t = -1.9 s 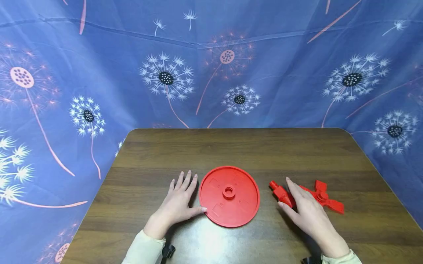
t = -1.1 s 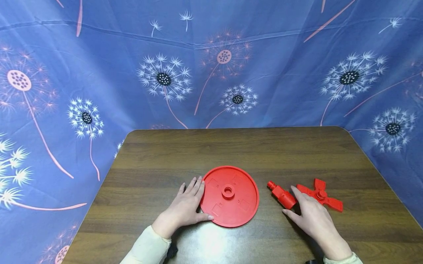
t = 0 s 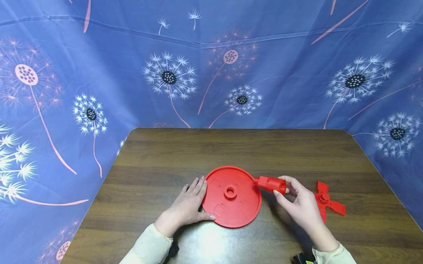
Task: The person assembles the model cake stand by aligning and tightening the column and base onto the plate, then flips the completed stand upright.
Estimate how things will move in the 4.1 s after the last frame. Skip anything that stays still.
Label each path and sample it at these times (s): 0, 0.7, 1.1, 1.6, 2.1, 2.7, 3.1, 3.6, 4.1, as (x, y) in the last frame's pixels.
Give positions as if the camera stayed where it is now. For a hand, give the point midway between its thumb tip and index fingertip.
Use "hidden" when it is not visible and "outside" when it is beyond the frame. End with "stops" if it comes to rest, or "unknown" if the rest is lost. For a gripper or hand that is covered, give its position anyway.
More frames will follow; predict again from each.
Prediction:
red cylindrical column: (271, 185) (245, 184) (238, 186) (231, 186) stops
right hand: (282, 188) (254, 185) (245, 184) (234, 185) (233, 188) (234, 182) (235, 184) (235, 187) (235, 188)

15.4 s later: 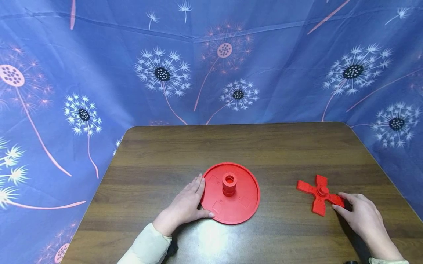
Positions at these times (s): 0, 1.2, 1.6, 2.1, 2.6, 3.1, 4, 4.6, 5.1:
red cross-shaped base: (321, 194) (289, 181) (267, 179) (246, 178) (234, 176) (226, 171) (228, 177) stops
right hand: (343, 202) (309, 181) (282, 173) (253, 170) (231, 172) (216, 185) (247, 164) (252, 170) (252, 183)

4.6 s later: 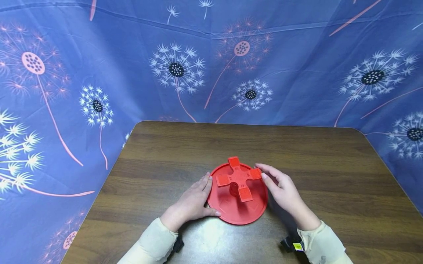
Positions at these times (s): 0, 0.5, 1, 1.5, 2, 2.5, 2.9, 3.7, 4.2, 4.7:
right hand: (263, 172) (263, 185) (253, 195) (255, 194) (270, 176) (263, 172) (264, 183) (249, 199) (245, 200) (269, 178)

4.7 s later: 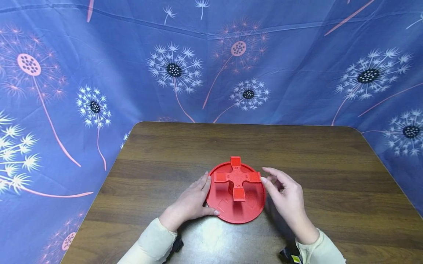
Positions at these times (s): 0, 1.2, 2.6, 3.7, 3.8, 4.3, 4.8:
right hand: (267, 177) (255, 192) (268, 177) (256, 191) (254, 192) (248, 197) (248, 198)

